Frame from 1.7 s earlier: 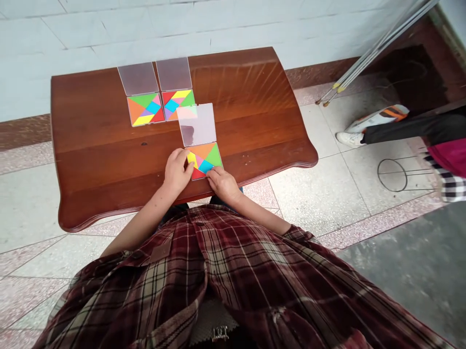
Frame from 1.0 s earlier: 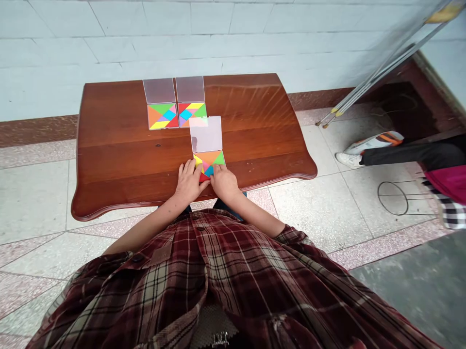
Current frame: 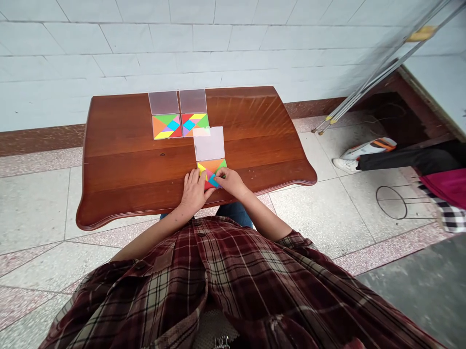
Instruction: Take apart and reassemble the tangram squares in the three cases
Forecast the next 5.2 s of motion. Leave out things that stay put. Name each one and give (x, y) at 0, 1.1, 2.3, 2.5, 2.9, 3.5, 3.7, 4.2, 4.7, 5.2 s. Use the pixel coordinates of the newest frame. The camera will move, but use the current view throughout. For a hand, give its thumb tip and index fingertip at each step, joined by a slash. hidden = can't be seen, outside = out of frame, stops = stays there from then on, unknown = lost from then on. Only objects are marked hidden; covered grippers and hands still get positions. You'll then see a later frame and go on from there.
blue square tangram piece: (214, 181) (242, 165) stops
small pink triangle piece: (209, 174) (210, 174) (208, 174) (208, 173) (224, 163) (234, 167) stops
yellow parallelogram piece: (202, 169) (202, 169) (202, 169) (202, 169) (202, 169) (202, 169) (202, 169) (202, 166) (243, 161) (244, 163)
left hand: (212, 188)/(205, 172) (206, 186)/(206, 175) (208, 187)/(207, 177) (208, 187)/(208, 177) (208, 186)/(206, 177) (203, 185)/(205, 173) stops
right hand: (215, 180)/(217, 180) (213, 180)/(211, 175) (211, 177)/(213, 174) (208, 175)/(209, 173) (226, 166)/(224, 163) (232, 169)/(228, 166) (212, 176)/(208, 170) (205, 172)/(202, 168) (247, 163)/(244, 160) (211, 182)/(208, 176)

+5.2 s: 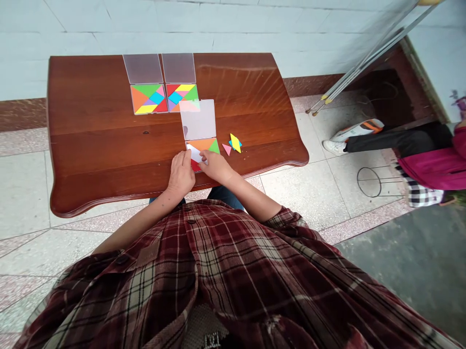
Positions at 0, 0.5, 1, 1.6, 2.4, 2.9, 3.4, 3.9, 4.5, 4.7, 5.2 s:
red triangle piece: (195, 166) (196, 168) (196, 166) (199, 163) (228, 147) (243, 139) stops
small purple triangle piece: (216, 166) (216, 166) (216, 166) (216, 166) (216, 166) (216, 166) (216, 166) (217, 164) (245, 151) (255, 147) (255, 147)
left hand: (189, 168)/(191, 150) (190, 169)/(191, 151) (190, 169)/(191, 152) (195, 170)/(196, 154) (195, 169)/(196, 160) stops
right hand: (200, 164)/(198, 158) (197, 165)/(197, 167) (196, 164)/(201, 166) (201, 162)/(206, 164) unknown

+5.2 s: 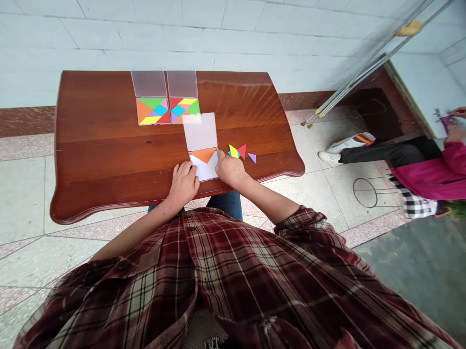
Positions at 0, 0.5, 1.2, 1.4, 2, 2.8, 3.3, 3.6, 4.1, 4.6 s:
large green triangle piece: (218, 154) (222, 154) (224, 150) (228, 144) (211, 167) (210, 175) stops
right hand: (221, 162)/(220, 156) (229, 159)/(227, 151) (233, 153)/(226, 148) (236, 149)/(230, 142) (218, 161)/(206, 162) (214, 165)/(205, 159) (208, 163)/(205, 153) stops

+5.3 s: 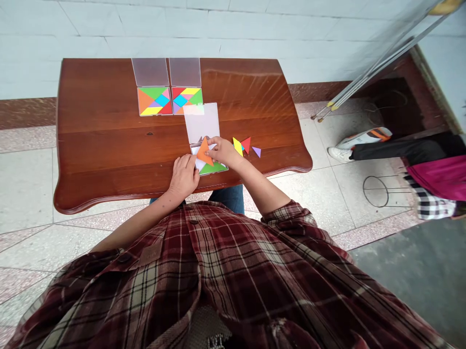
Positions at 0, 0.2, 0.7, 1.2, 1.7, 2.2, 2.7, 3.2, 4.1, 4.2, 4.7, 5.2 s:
large orange triangle piece: (205, 152) (203, 153) (211, 142) (208, 149) (205, 154) (199, 159) stops
right hand: (206, 154)/(207, 147) (204, 155)/(204, 149) (213, 143)/(213, 143) (202, 152)/(197, 143) (210, 158)/(209, 150) (207, 159)/(202, 156) (208, 156)/(200, 155) (214, 160)/(208, 161) (252, 145)/(247, 143) (253, 145)/(247, 143) (253, 144)/(250, 138) (249, 148)/(246, 139)

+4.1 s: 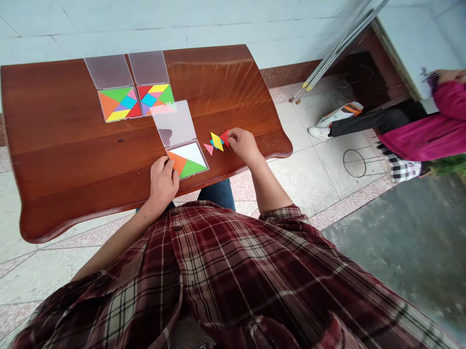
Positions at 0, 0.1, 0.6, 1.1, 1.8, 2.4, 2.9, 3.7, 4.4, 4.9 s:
yellow parallelogram piece: (217, 142) (217, 142) (217, 142) (217, 142) (217, 142) (217, 142) (217, 142) (214, 139) (197, 143) (178, 151)
red triangle piece: (225, 137) (225, 137) (225, 137) (224, 137) (197, 145) (193, 149) (192, 145) (193, 146) (193, 146) hidden
right hand: (231, 139)/(225, 138) (232, 139)/(226, 138) (232, 138)/(228, 132) (229, 142)/(224, 134) (200, 146)/(197, 145) (196, 150)/(193, 145) (195, 149)/(193, 144) (217, 145)/(218, 140) (201, 149)/(201, 141) (186, 154)/(180, 147)

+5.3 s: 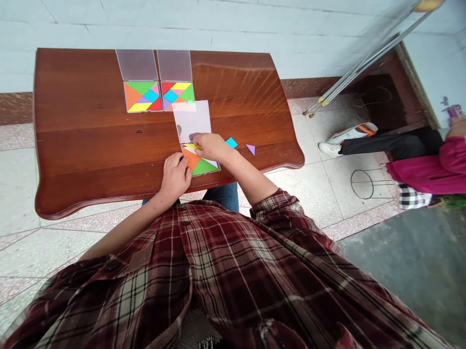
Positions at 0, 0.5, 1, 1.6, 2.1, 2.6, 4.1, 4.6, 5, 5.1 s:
right hand: (199, 149)/(195, 146) (199, 141)/(194, 146) (202, 149)/(198, 146) (202, 148)/(194, 143) (207, 145)/(202, 143) (206, 147)/(203, 149) (242, 137)/(237, 134) (250, 150)/(250, 147) (234, 144)/(233, 140) (229, 144)/(231, 140)

